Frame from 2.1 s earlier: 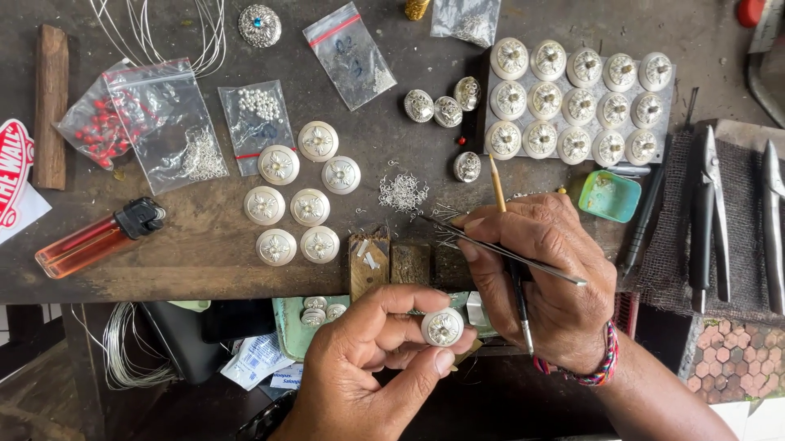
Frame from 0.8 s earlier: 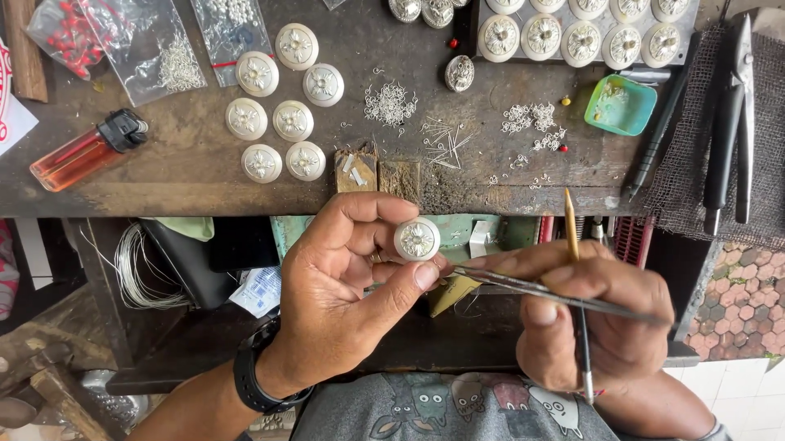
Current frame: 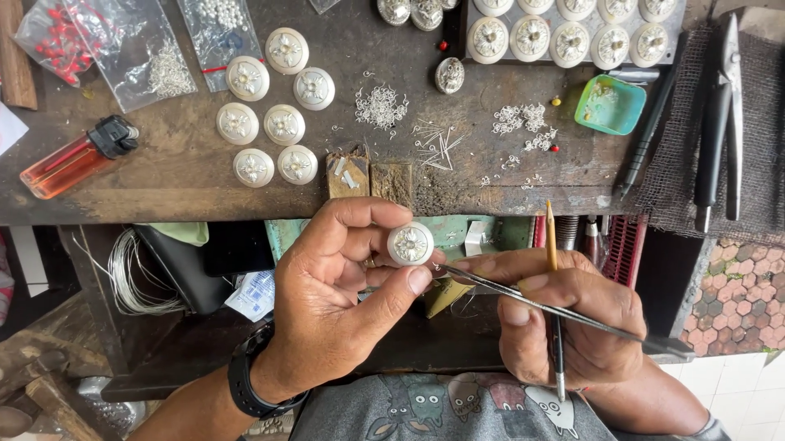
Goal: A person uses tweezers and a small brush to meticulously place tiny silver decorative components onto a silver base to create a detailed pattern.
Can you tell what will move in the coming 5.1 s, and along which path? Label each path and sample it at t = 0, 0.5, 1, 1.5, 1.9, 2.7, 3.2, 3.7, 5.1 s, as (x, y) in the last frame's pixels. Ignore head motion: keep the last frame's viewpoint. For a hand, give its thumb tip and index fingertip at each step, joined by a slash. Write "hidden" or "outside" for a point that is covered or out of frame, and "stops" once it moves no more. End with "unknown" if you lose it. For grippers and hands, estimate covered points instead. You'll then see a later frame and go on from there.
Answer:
round silver ornament base: (411, 244) (421, 249) (424, 249) stops
metal tweezers: (564, 314) (557, 331) (550, 333) (556, 330) (559, 312) stops
left hand: (423, 274)/(404, 222) (429, 279)/(422, 222) (431, 281)/(425, 225) (428, 279)/(425, 226) (425, 281)/(431, 219) (426, 281)/(428, 221) stops

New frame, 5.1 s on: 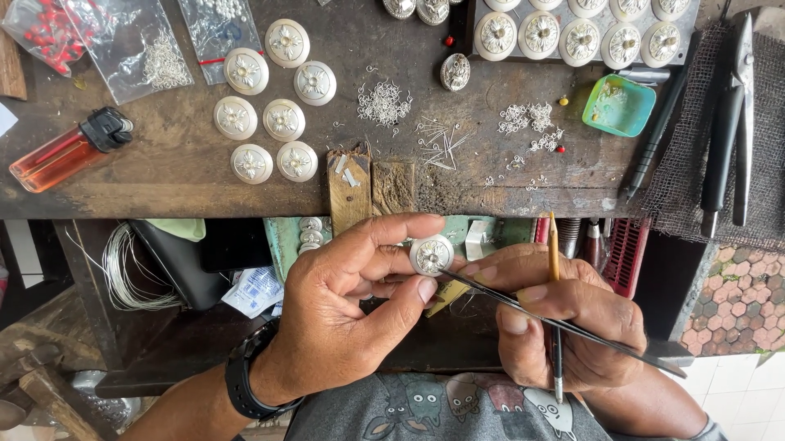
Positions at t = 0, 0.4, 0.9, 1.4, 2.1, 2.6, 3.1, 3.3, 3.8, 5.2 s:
metal tweezers: (562, 325) (560, 324) (566, 274) (561, 323) (565, 283) (542, 249) (537, 245) (537, 244) (542, 243) (555, 314)
small thin brush: (556, 306) (553, 306) (566, 282) (553, 307) (563, 287) (550, 265) (547, 262) (546, 261) (557, 260) (557, 309)
right hand: (516, 316)/(526, 311) (513, 315)/(528, 308) (535, 283)/(548, 265) (511, 314)/(508, 322) (531, 293)/(541, 282) (520, 264)/(525, 246) (515, 258)/(520, 242) (513, 257)/(520, 241) (532, 260)/(527, 238) (516, 304)/(513, 306)

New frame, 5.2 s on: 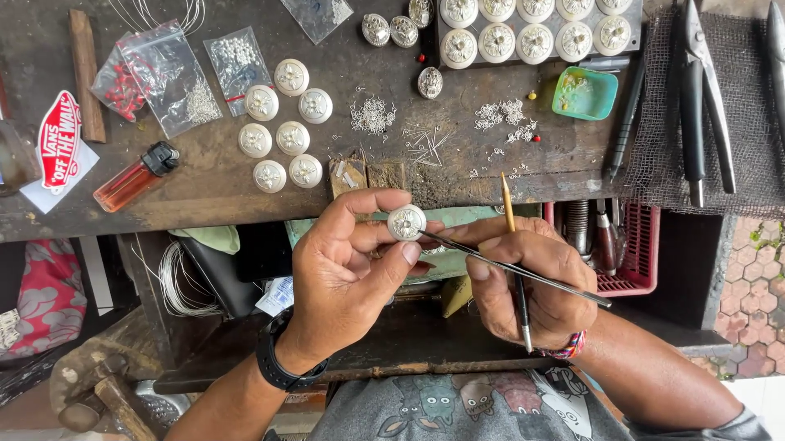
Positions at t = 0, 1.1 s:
round silver ornament base: (406, 222) (405, 258)
metal tweezers: (515, 268) (703, 260)
small thin brush: (516, 263) (703, 275)
left hand: (414, 247)/(407, 201) (419, 289)/(414, 234)
right hand: (478, 260)/(482, 267) (668, 252)/(696, 238)

